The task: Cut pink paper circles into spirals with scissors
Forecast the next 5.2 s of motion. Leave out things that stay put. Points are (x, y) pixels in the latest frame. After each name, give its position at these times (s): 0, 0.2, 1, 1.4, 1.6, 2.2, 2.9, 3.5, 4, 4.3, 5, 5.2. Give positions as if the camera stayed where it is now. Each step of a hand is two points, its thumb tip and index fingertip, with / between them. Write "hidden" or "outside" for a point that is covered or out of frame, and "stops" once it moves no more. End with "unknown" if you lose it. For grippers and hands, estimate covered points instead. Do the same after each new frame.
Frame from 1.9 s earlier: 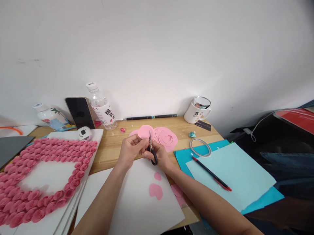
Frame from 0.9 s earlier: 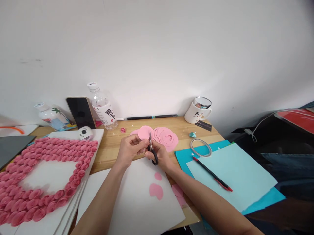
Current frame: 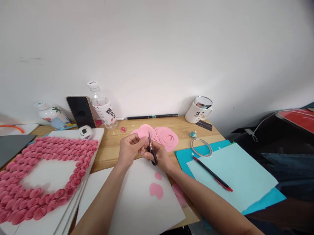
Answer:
left hand: (148, 138)/(143, 146) (149, 140)/(142, 148) (147, 138)/(143, 145) (145, 137)/(142, 143) (147, 138)/(144, 141) (149, 140)/(143, 148) (146, 137)/(143, 143) (148, 137)/(146, 145) (149, 139)/(145, 148) (148, 138)/(146, 144) (144, 135)/(144, 138) (145, 137)/(144, 141)

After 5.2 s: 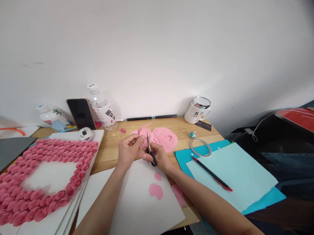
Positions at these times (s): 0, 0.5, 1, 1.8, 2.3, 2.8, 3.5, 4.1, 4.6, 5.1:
black-handled scissors: (151, 151) (151, 150) (151, 149) (171, 131) (192, 102) (183, 143) (144, 166) (146, 164) (165, 154) (157, 169)
pink paper spiral: (145, 133) (146, 135) (145, 134) (165, 118) (184, 85) (168, 134) stops
small pink paper offcut: hidden hidden hidden (132, 132) (130, 133) (157, 162) stops
left hand: (144, 137)/(144, 142) (146, 139)/(145, 144) (145, 138)/(143, 145) (134, 134)/(135, 139) (133, 134)/(134, 139) (152, 148)/(149, 151) (85, 114)/(67, 110) (94, 112)/(66, 104) (124, 124)/(125, 118) (143, 144)/(140, 140)
right hand: (141, 157)/(147, 153) (142, 155)/(148, 152) (143, 153)/(147, 153) (163, 129)/(166, 134) (182, 99)/(186, 106) (175, 141)/(187, 145) (145, 173)/(141, 165) (143, 171)/(143, 161) (153, 158)/(156, 155) (154, 173)/(153, 166)

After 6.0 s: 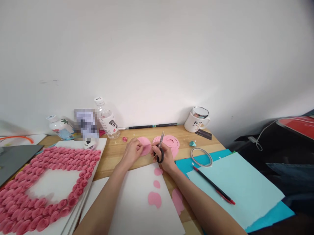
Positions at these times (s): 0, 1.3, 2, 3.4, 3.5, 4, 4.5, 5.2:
black-handled scissors: (160, 148) (163, 146) (163, 146) (163, 148) (165, 146) (154, 154) stops
pink paper circle: (144, 145) (144, 144) (144, 144) (154, 135) (153, 138) (133, 134) (146, 137) (144, 137)
left hand: (143, 145)/(141, 151) (147, 151)/(145, 148) (149, 150)/(145, 148) (145, 138)/(145, 139) (148, 142)/(146, 142) (142, 138)/(141, 144) (150, 143)/(148, 146) (151, 144)/(150, 147)
right hand: (153, 147)/(153, 147) (158, 140)/(157, 144) (158, 140)/(157, 144) (157, 144)/(157, 144) (156, 144)/(158, 143) (149, 159)/(145, 153) (145, 159)/(147, 154) (145, 159)/(147, 155)

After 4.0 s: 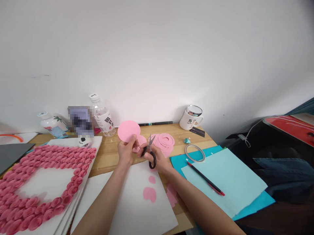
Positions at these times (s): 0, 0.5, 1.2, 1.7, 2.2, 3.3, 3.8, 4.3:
pink paper circle: (129, 131) (141, 134) (139, 134) (138, 136) (139, 136) stops
left hand: (137, 135)/(136, 142) (146, 140)/(144, 143) (146, 141)/(145, 144) (145, 141)/(143, 145) (146, 141)/(144, 145) (146, 141)/(142, 148) (148, 143)/(145, 148) (147, 142)/(146, 145)
right hand: (144, 155)/(141, 149) (140, 155)/(142, 151) (141, 156)/(142, 152) (141, 154)/(142, 152) (140, 156)/(145, 152) (142, 153)/(146, 154) (143, 153)/(147, 148) (143, 152)/(147, 150)

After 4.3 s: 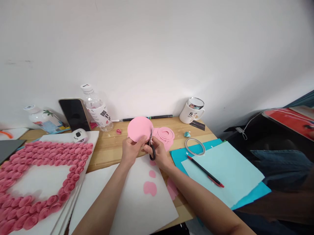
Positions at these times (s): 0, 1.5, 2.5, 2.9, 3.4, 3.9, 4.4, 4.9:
left hand: (146, 137)/(145, 140) (146, 137)/(145, 139) (145, 137)/(143, 142) (145, 137)/(143, 140) (143, 136)/(139, 142) (145, 138)/(142, 141) (143, 137)/(140, 142) (145, 137)/(141, 144)

